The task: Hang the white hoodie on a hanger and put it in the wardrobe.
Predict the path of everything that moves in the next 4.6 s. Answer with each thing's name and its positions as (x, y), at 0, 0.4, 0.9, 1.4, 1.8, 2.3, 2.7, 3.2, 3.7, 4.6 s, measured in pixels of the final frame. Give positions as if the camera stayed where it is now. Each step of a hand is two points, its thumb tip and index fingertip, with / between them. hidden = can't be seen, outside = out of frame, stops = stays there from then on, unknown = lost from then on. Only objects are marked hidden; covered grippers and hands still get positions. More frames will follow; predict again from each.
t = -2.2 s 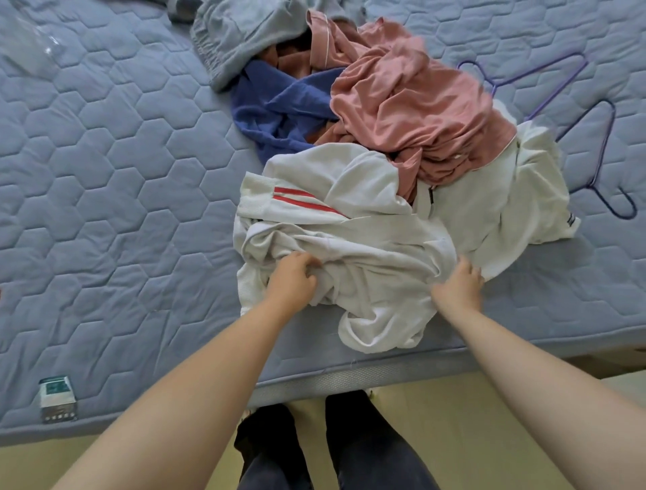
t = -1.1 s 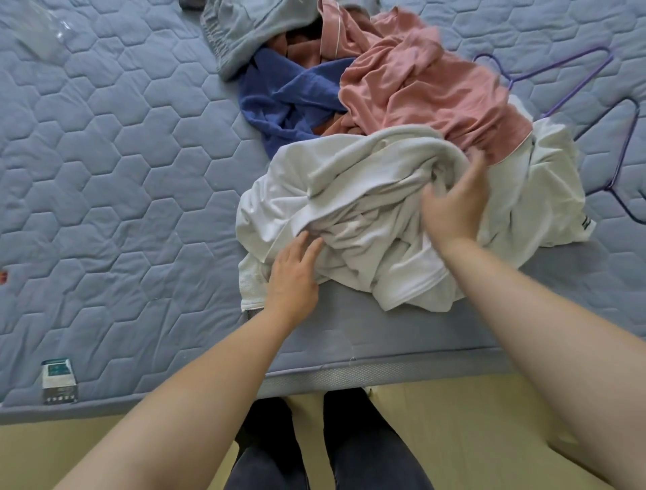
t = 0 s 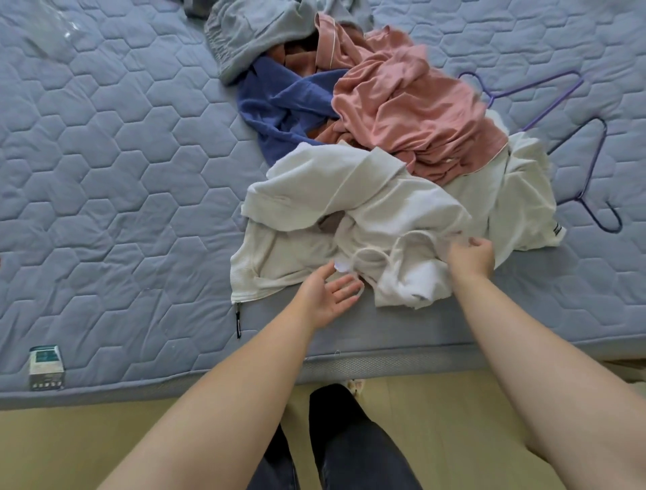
white hoodie with red stripes: (348, 222) (348, 234) (363, 236) (459, 188) hidden hidden hidden hidden hidden hidden
left hand: (335, 264)/(343, 268) (339, 279)/(337, 274) (370, 282)/(369, 236) (485, 186)/(542, 58) unknown
right hand: (448, 243)/(460, 241) (389, 299)/(395, 246) (447, 297)/(448, 291) (645, 122)/(635, 132) unknown

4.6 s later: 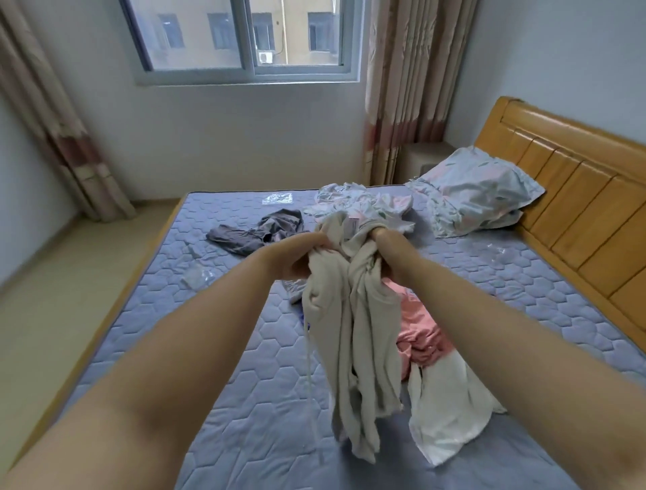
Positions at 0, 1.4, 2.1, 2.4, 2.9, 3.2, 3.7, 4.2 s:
white hoodie with red stripes: (351, 323) (283, 362) (292, 374) (291, 371) (294, 370) (298, 369) (279, 371) (287, 370)
left hand: (336, 249)/(343, 256) (220, 284)/(223, 278) (263, 437)/(253, 435) (258, 442)/(258, 443) (277, 448)/(281, 438) (285, 443)/(287, 440) (178, 450)/(173, 442) (271, 453)/(272, 457)
right hand: (368, 236)/(353, 236) (300, 258)/(302, 258) (303, 432)/(320, 418) (321, 437)/(325, 433) (337, 398)/(342, 396) (318, 433)/(321, 429) (259, 466)/(245, 457) (314, 445)/(311, 446)

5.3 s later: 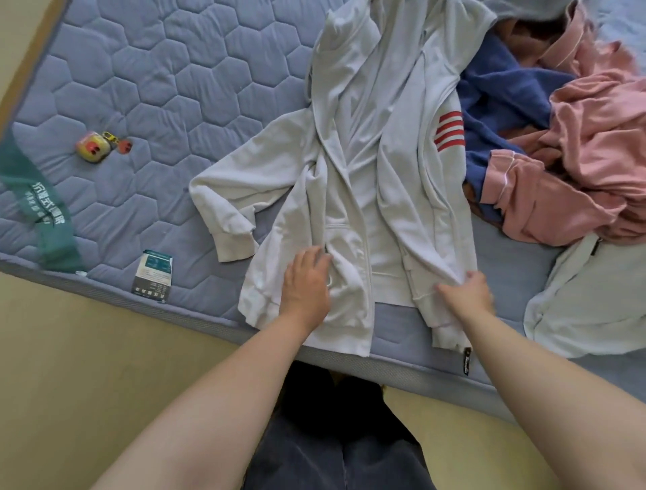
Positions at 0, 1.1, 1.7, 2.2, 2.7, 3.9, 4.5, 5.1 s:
white hoodie with red stripes: (373, 182) (352, 192) (350, 189) (352, 188) (353, 189) (361, 191) (362, 190) (372, 202)
left hand: (315, 284)/(327, 257) (388, 295)/(390, 283) (371, 242)/(376, 253) (388, 258)/(394, 257) (390, 268)/(383, 274) (330, 278)/(333, 273) (353, 173)/(359, 151) (363, 190)/(361, 142)
right hand: (442, 289)/(462, 281) (496, 290)/(506, 270) (400, 323)/(389, 306) (463, 275)/(450, 274) (438, 316)/(454, 299) (428, 292)/(419, 277) (389, 174)/(386, 163) (474, 107)/(476, 113)

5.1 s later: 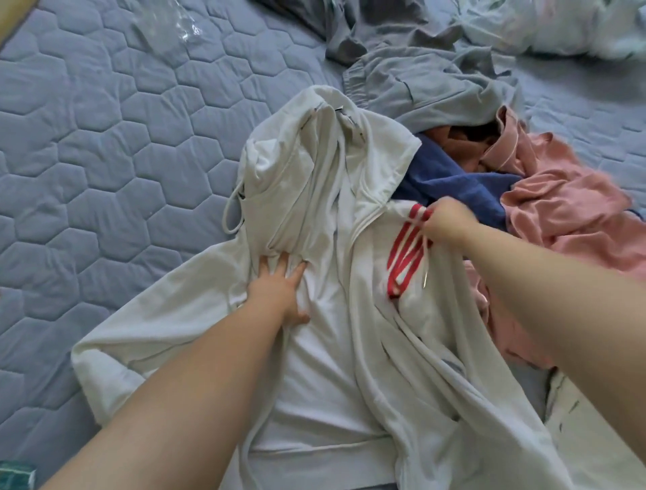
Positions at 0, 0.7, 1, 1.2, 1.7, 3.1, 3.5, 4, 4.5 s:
white hoodie with red stripes: (333, 293) (346, 291) (350, 305) (352, 303) (343, 297) (279, 252) stops
left hand: (310, 315)/(304, 255) (298, 307)/(308, 258) (223, 270)/(204, 240) (175, 248)/(175, 257) (227, 188)/(212, 191) (488, 390)/(494, 348) (638, 457)/(638, 407) outside (635, 451)/(640, 397)
right hand: (422, 217)/(426, 220) (385, 246)/(382, 241) (325, 288)/(312, 246) (322, 286)/(310, 241) (322, 286)/(310, 242) (595, 456)/(582, 412) outside outside outside

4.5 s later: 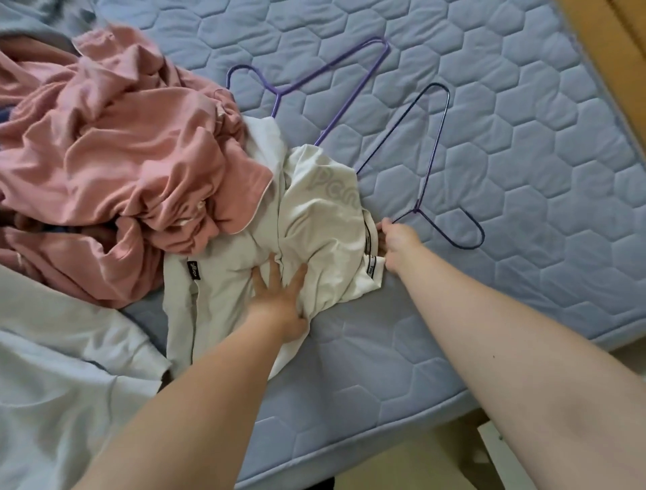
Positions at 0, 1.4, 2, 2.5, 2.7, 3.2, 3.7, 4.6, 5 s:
white hoodie with red stripes: (66, 374) (66, 374) outside outside outside hidden hidden hidden hidden
dark purple wire hanger: (409, 182) outside outside outside outside hidden hidden hidden hidden
left hand: (305, 313)/(302, 259) outside outside outside outside unknown
right hand: (383, 220)/(372, 227) outside outside outside outside unknown

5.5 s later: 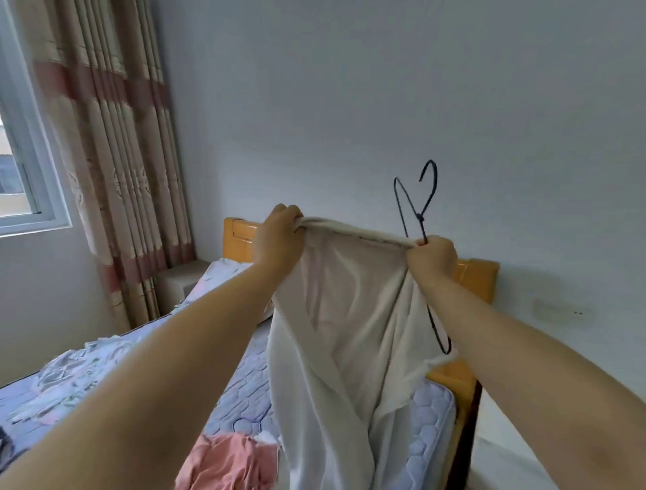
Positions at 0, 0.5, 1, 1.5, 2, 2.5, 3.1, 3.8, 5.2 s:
white hoodie with red stripes: (348, 349) (384, 350) (337, 363) (322, 407) (307, 451) (329, 456) (333, 440) (306, 430) (311, 415)
dark purple wire hanger: (420, 242) (462, 251) (394, 252) (365, 316) (390, 345) (367, 375) (372, 343) (348, 296) (279, 315)
left hand: (290, 221)/(297, 219) (302, 235)/(300, 240) (301, 260)/(290, 263) unknown
right hand: (416, 252)/(410, 248) (438, 256)/(438, 254) (385, 265)/(388, 259) (383, 295)/(376, 308) (413, 326)/(422, 341) (366, 351)/(370, 356) (377, 316)/(389, 336) (362, 357)/(361, 377) (420, 284)/(412, 280)

